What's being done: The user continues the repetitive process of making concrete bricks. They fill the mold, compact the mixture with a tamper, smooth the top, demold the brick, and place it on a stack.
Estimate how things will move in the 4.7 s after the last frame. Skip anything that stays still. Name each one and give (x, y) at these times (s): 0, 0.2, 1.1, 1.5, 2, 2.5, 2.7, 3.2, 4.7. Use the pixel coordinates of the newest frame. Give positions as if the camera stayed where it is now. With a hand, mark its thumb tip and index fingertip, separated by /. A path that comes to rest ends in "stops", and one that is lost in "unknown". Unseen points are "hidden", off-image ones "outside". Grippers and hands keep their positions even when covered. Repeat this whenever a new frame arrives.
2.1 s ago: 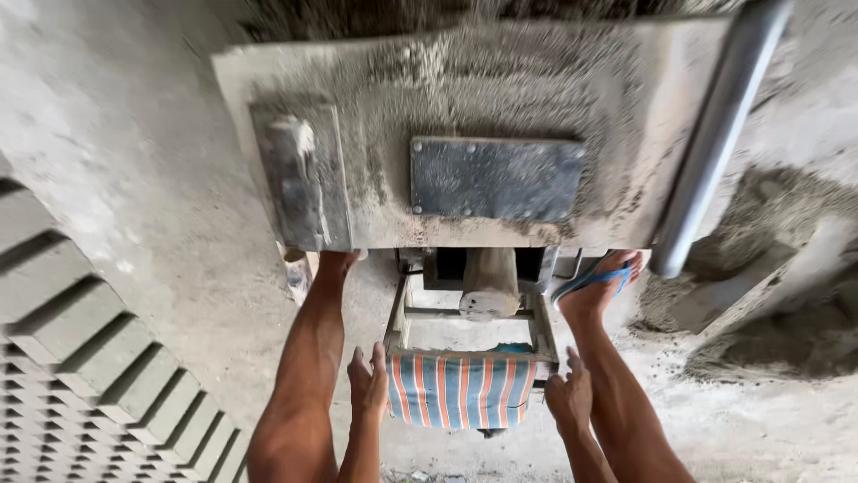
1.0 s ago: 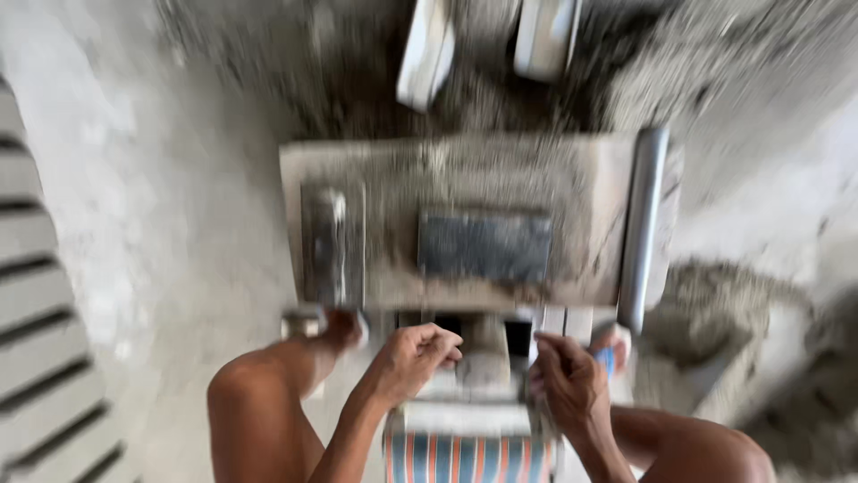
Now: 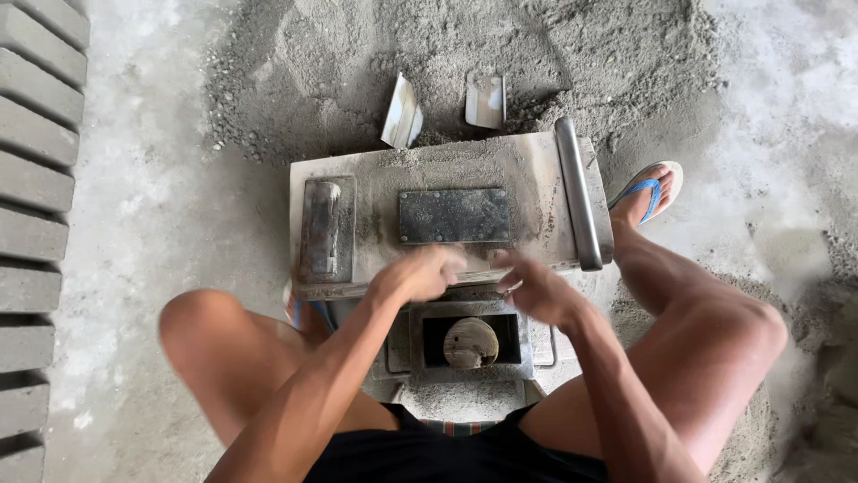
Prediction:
rectangular metal brick mold with handles: (471, 341) (471, 341) (461, 228) (457, 193) (460, 194) (507, 195) hidden hidden hidden
white and beige flat scraper with split edge: (401, 114) (401, 114) (401, 114) (401, 114) (401, 114) (404, 107) (409, 104) (613, 39) (554, 38)
white and beige flat scraper: (485, 101) (485, 101) (485, 101) (485, 101) (485, 101) (485, 101) (485, 85) (666, 126) (575, 90)
left hand: (450, 281)/(456, 285) (420, 327)/(408, 327) (344, 210)/(347, 214) (347, 176)/(338, 166) (347, 160)/(351, 147) (396, 97)/(384, 99) (405, 88)/(398, 94) (602, 35)/(599, 36) (546, 42)/(542, 46)
right hand: (509, 282)/(495, 270) (531, 323)/(528, 322) (570, 188)/(555, 201) (554, 145)/(541, 159) (557, 143)/(545, 156) (511, 74)/(510, 78) (495, 87)/(508, 90) (672, 118)/(669, 123) (567, 108)/(566, 112)

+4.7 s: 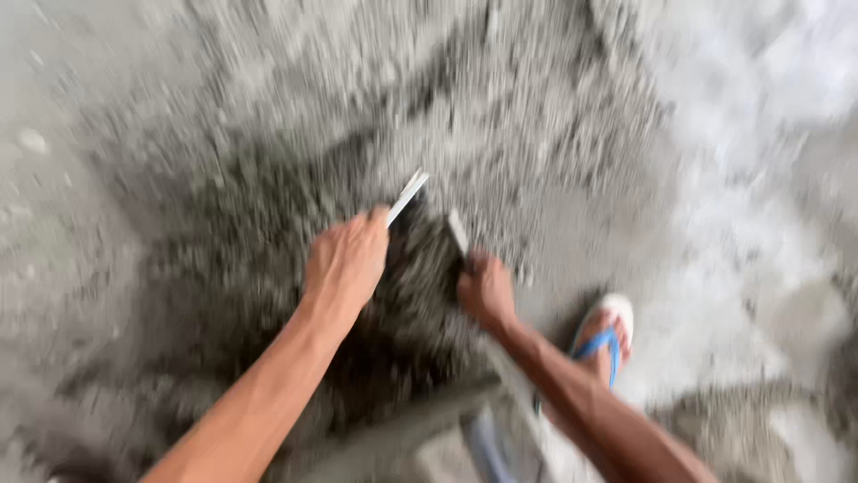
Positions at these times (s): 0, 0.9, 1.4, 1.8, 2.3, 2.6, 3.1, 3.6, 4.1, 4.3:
white and beige flat scraper with split edge: (395, 212) (413, 205) (400, 104) (265, 139) outside (595, 20) (524, 79) (532, 45) (507, 77) (464, 82)
white and beige flat scraper: (461, 244) (503, 257) (490, 144) (372, 179) (531, 94) (676, 130) (585, 120) (671, 81) (649, 164) (615, 161)
left hand: (382, 244)/(380, 242) (387, 221)/(393, 227) (380, 121)/(380, 132) (262, 169)/(257, 171) (466, 9)/(465, 21) (544, 69)/(548, 65) (489, 99)/(488, 107) (493, 86)/(496, 85) (473, 100)/(477, 108) (435, 108)/(436, 112)
right hand: (460, 286)/(461, 287) (510, 268)/(514, 226) (476, 176)/(487, 161) (417, 189)/(383, 177) (537, 119)/(531, 116) (668, 138)/(669, 123) (590, 157)/(579, 147) (659, 117)/(654, 103) (635, 170)/(629, 159) (602, 157)/(607, 153)

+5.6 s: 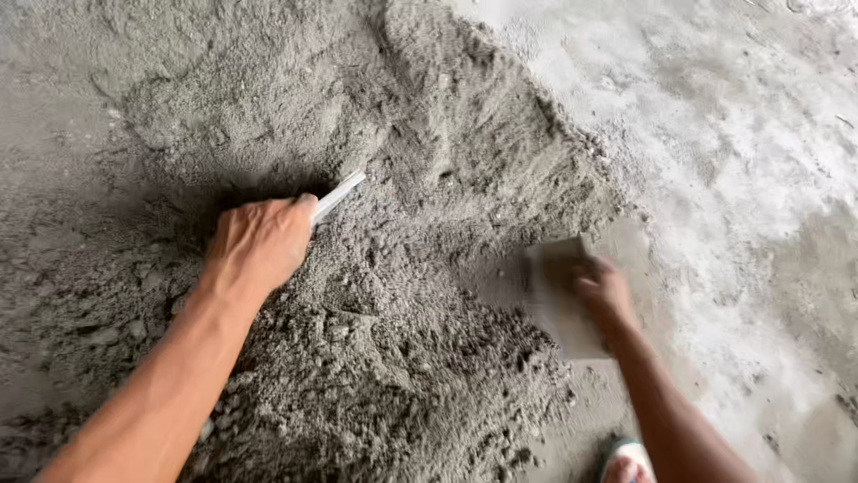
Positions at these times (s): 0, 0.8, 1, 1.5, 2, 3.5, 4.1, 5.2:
white and beige flat scraper with split edge: (324, 205) (369, 267) (442, 288) (273, 350) (496, 370) outside hidden outside
white and beige flat scraper: (566, 298) (496, 296) (620, 384) (349, 317) (555, 471) (243, 351) outside outside
left hand: (294, 226)/(306, 228) (326, 312)/(337, 311) (411, 311)/(412, 324) (238, 420)/(250, 396) (455, 402)/(462, 407) outside unknown
right hand: (560, 277)/(559, 278) (499, 303)/(495, 297) (626, 363)/(625, 358) (362, 368)/(359, 351) (564, 470)/(572, 460) (269, 409)/(280, 381) outside outside

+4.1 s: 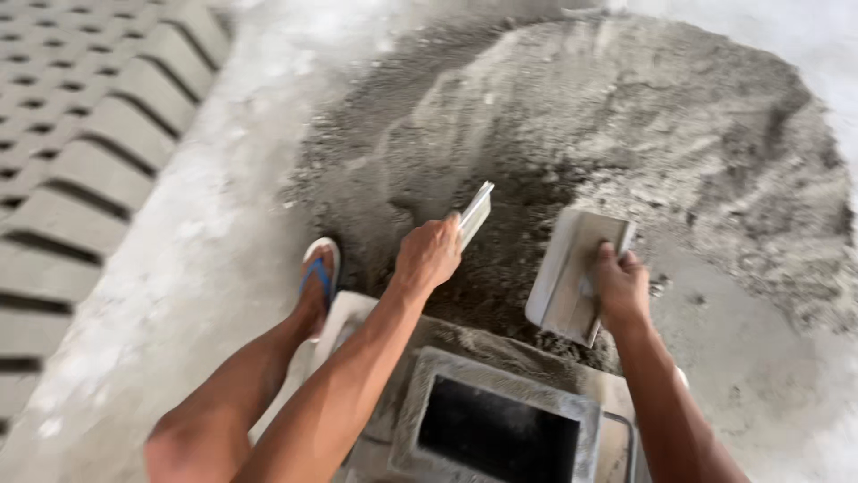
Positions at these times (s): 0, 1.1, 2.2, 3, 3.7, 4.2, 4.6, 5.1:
white and beige flat scraper with split edge: (469, 221) (274, 225) (309, 227) (327, 219) (417, 195) (323, 271) (333, 261) (375, 238)
white and beige flat scraper: (579, 276) (354, 140) (395, 190) (397, 192) (482, 197) (386, 206) (383, 208) (463, 198)
left hand: (458, 243)/(454, 232) (270, 222)/(270, 227) (307, 228)/(310, 240) (322, 223)/(326, 229) (268, 233)/(260, 236) (321, 272)/(323, 283) (333, 274)/(332, 284) (377, 256)/(371, 262)
right hand: (600, 251)/(599, 265) (369, 142)/(361, 128) (410, 188)/(409, 168) (407, 188)/(413, 171) (488, 197)/(497, 178) (399, 201)/(405, 186) (387, 201)/(393, 186) (468, 196)/(478, 184)

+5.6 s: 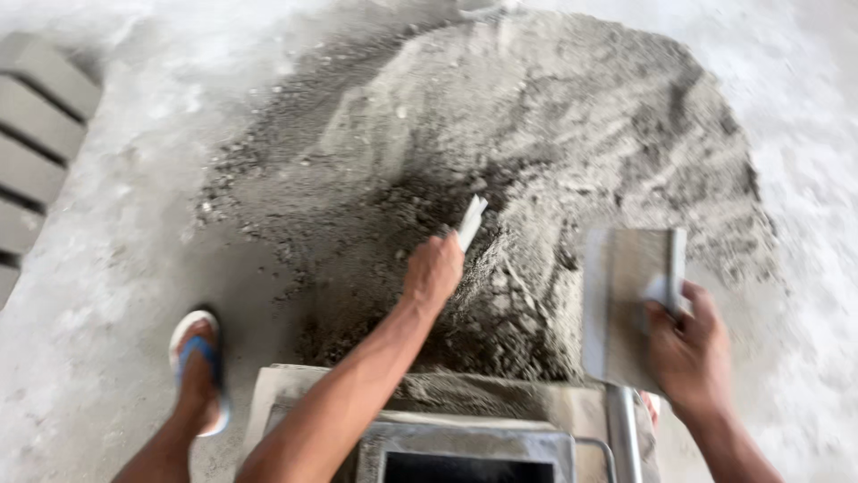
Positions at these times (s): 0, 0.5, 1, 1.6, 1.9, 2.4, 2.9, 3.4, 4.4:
white and beige flat scraper with split edge: (465, 231) (447, 225) (419, 282) (428, 268) (427, 269) (451, 363) (481, 450) (401, 319) (423, 398)
white and beige flat scraper: (631, 307) (558, 242) (528, 281) (537, 281) (586, 280) (612, 373) outside (587, 371) (467, 479)
left hand: (454, 255)/(448, 261) (438, 246)/(435, 246) (418, 301)/(410, 314) (429, 297)/(427, 303) (428, 313)/(427, 303) (431, 414)/(428, 376) (450, 474)/(462, 452) (394, 342)/(395, 321) (402, 476)/(397, 430)
right hand: (653, 312)/(662, 294) (561, 256)/(568, 266) (534, 296)/(532, 310) (533, 310)/(536, 308) (572, 324)/(571, 313) (620, 434)/(607, 447) outside (599, 377)/(599, 368) outside/(488, 482)

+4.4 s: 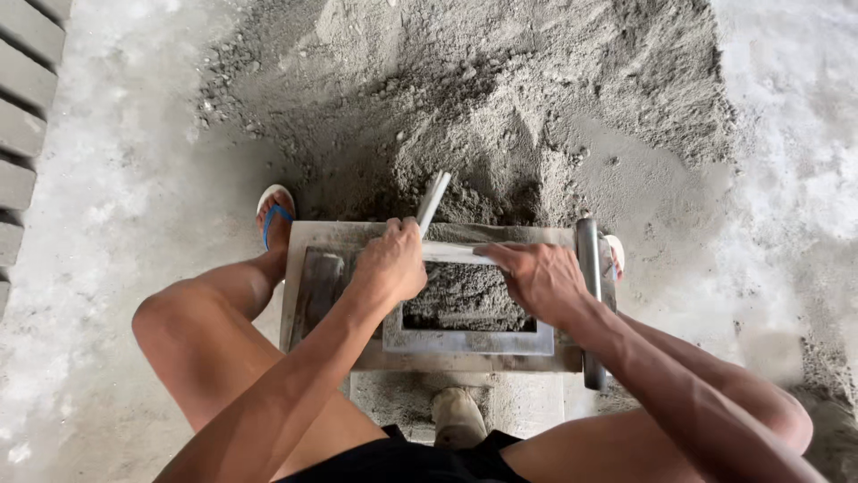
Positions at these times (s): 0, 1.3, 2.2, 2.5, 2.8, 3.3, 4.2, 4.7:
white and beige flat scraper with split edge: (428, 215) (343, 184) (297, 195) (309, 173) (398, 123) (363, 149) (354, 150) (402, 194)
white and beige flat scraper: (463, 255) (396, 222) (334, 247) (338, 239) (460, 170) (431, 201) (418, 205) (462, 236)
left hand: (415, 267)/(409, 243) (358, 219)/(347, 244) (303, 224)/(287, 247) (311, 204)/(292, 232) (393, 132)/(388, 163) (358, 153)/(350, 167) (341, 154)/(338, 171) (393, 242)/(389, 231)
right hand: (518, 264)/(477, 256) (418, 244)/(421, 236) (363, 395)/(355, 383) (427, 276)/(436, 256) (484, 183)/(481, 180) (450, 205)/(441, 204) (434, 206)/(420, 205) (497, 243)/(464, 234)

